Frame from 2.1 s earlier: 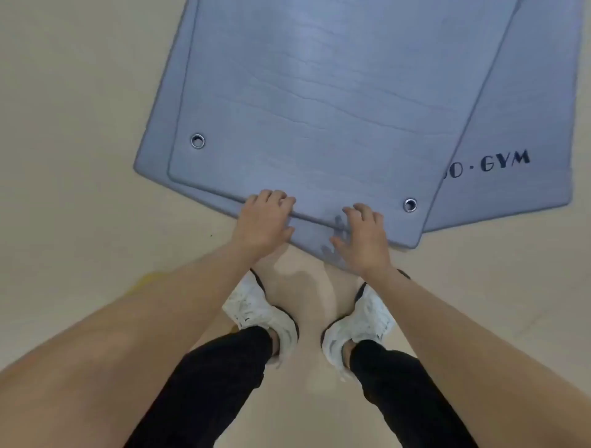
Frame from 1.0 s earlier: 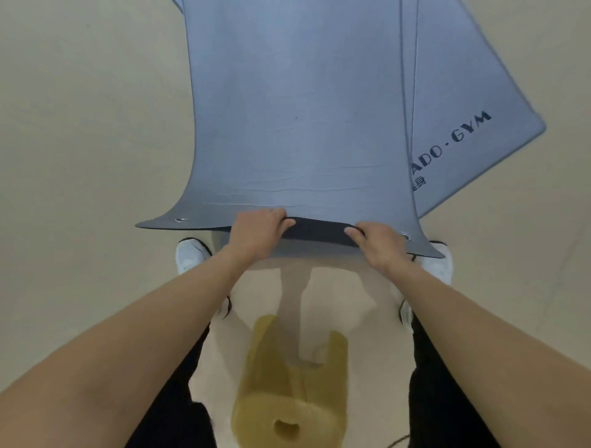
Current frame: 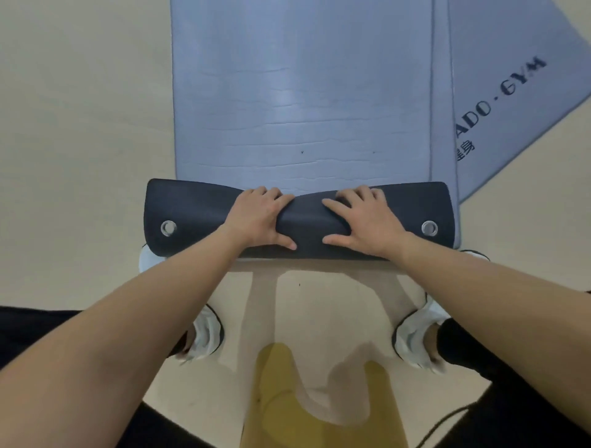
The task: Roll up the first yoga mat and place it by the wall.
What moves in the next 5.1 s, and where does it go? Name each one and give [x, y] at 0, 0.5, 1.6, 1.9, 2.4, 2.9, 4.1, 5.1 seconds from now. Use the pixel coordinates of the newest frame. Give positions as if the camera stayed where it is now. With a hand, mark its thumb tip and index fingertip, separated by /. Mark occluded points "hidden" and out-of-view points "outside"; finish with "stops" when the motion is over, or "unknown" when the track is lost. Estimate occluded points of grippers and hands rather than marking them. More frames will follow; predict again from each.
blue-grey yoga mat with black underside: [303, 125] [305, 115] [300, 115] [302, 94] [305, 76] [300, 139] [295, 102] [313, 92]
left hand: [298, 249]/[290, 199] [300, 267]/[289, 237] [297, 201]/[291, 171] [301, 201]/[288, 156] [307, 191]/[279, 158] [310, 219]/[286, 213] [310, 188]/[293, 141] [315, 230]/[292, 181]
right hand: [325, 237]/[330, 204] [322, 263]/[346, 248] [330, 223]/[347, 178] [328, 190]/[341, 158] [323, 170]/[338, 162] [326, 239]/[337, 198] [333, 200]/[345, 157] [336, 221]/[356, 181]

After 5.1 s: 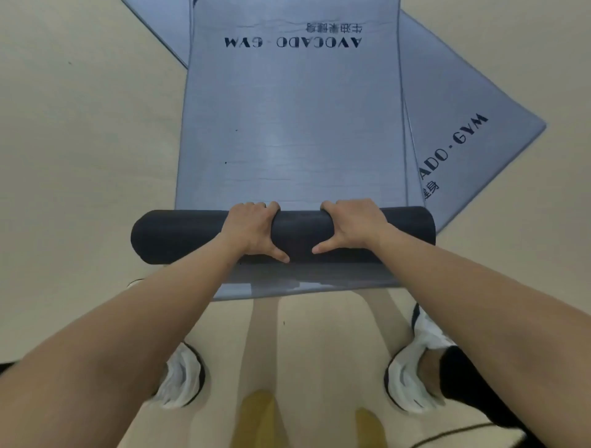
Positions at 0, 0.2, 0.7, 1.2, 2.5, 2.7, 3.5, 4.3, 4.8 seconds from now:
blue-grey yoga mat with black underside: [291, 143] [308, 184] [302, 184] [285, 174] [309, 135] [311, 172] [311, 232] [319, 207] [322, 194]
left hand: [293, 262]/[272, 218] [302, 305]/[288, 249] [298, 311]/[289, 246] [304, 249]/[292, 206] [294, 189]/[285, 146] [291, 224]/[285, 192] [309, 268]/[291, 239] [309, 233]/[294, 203] [320, 180]/[304, 162]
right hand: [312, 251]/[330, 216] [324, 295]/[340, 260] [324, 259]/[335, 220] [317, 283]/[330, 236] [326, 189]/[336, 147] [327, 225]/[337, 193] [335, 268]/[346, 229] [326, 240]/[343, 197] [369, 238]/[390, 195]

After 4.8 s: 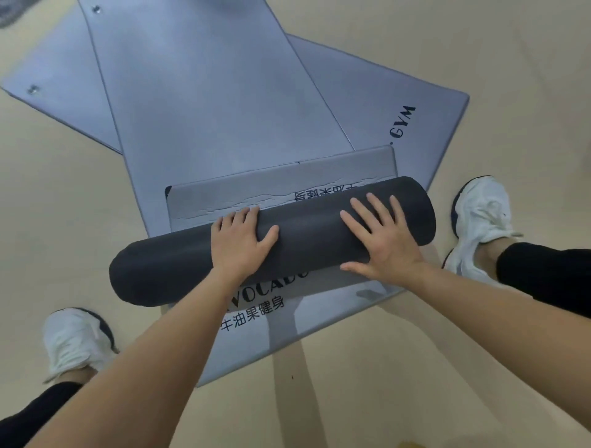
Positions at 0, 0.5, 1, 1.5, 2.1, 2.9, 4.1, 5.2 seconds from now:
blue-grey yoga mat with black underside: [282, 236] [287, 209] [260, 212] [231, 230] [264, 189] outside hidden hidden
left hand: [273, 224]/[254, 209] [320, 252]/[290, 202] [309, 241]/[284, 199] [321, 279]/[297, 226] [368, 269]/[302, 231] [152, 361]/[155, 275] unknown
right hand: [341, 263]/[347, 214] [373, 187]/[393, 158] [355, 201]/[383, 188] [338, 266]/[336, 224] [360, 209]/[358, 204] [272, 202]/[238, 243] outside unknown

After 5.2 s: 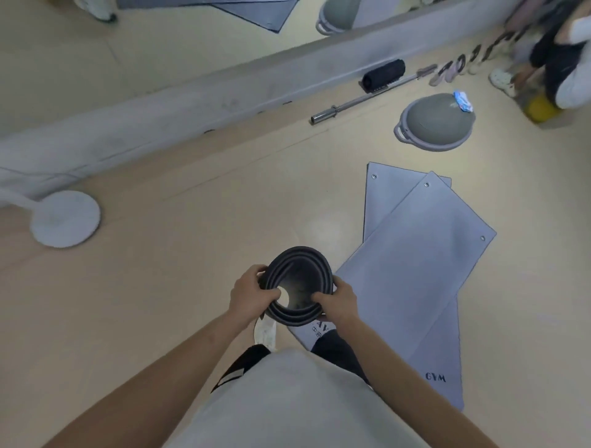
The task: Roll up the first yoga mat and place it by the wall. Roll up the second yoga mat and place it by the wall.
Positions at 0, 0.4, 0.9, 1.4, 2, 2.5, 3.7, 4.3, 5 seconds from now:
blue-grey yoga mat with black underside: [297, 285] [223, 224] [113, 149] [45, 126] [18, 113] [14, 106] [91, 175] stops
left hand: [277, 294]/[273, 269] [204, 226]/[198, 209] [95, 154]/[88, 149] [23, 123]/[24, 120] outside outside [246, 228]/[249, 229] [364, 340]/[362, 342] [372, 375]/[369, 369]
right hand: [315, 299]/[317, 284] [240, 208]/[234, 189] [131, 128]/[117, 123] [67, 112]/[61, 106] [45, 107]/[31, 98] [36, 100]/[54, 101] [262, 268]/[266, 266] [371, 401]/[371, 403] [376, 406]/[377, 405]

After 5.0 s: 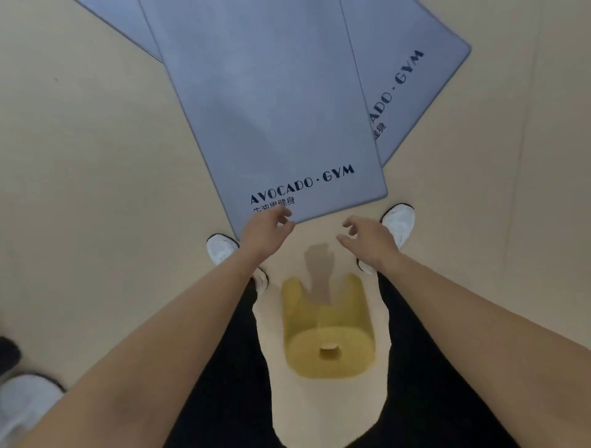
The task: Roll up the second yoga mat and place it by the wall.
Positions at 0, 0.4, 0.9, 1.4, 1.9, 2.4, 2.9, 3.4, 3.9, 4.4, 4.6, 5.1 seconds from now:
blue-grey yoga mat with black underside: [268, 92] [268, 92] [288, 177] [278, 144] [270, 147] [281, 176] [282, 181] [290, 192] [289, 191] [291, 185] [290, 182] [288, 172]
left hand: [294, 219]/[291, 212] [304, 224]/[298, 211] [299, 226]/[291, 217] [293, 199]/[285, 204] [283, 216]/[272, 222] [285, 224]/[271, 237] [290, 209]/[279, 220] [307, 240]/[292, 214] [304, 233]/[292, 227] [301, 224]/[290, 211] [305, 240]/[293, 213] [296, 213]/[290, 190]
right hand: [339, 235]/[345, 225] [323, 228]/[327, 208] [329, 218]/[326, 204] [325, 189]/[332, 194] [324, 202]/[340, 210] [322, 218]/[336, 215] [326, 241]/[316, 202] [324, 238]/[314, 213] [317, 232]/[328, 211] [314, 219]/[329, 205] [311, 212]/[324, 199] [316, 219]/[321, 192]

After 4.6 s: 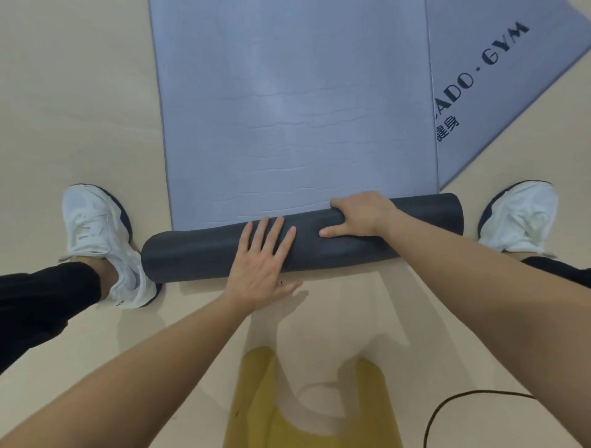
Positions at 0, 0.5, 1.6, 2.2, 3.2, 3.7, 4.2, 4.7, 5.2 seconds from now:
blue-grey yoga mat with black underside: [297, 139] [297, 127] [292, 51] [287, 15] [302, 142] [305, 130] [309, 99] [310, 71] [319, 47]
left hand: [299, 281]/[288, 229] [293, 226]/[291, 189] [300, 180]/[293, 126] [303, 156]/[286, 89] [316, 275]/[298, 234] [308, 224]/[291, 198] [301, 225]/[284, 173] [311, 145]/[292, 115] [310, 164]/[301, 93]
right hand: [320, 233]/[344, 217] [327, 246]/[344, 201] [325, 189]/[339, 130] [321, 135]/[331, 96] [340, 271]/[352, 228] [336, 268]/[350, 208] [341, 182]/[358, 146] [338, 193]/[359, 128] [339, 142]/[352, 103]

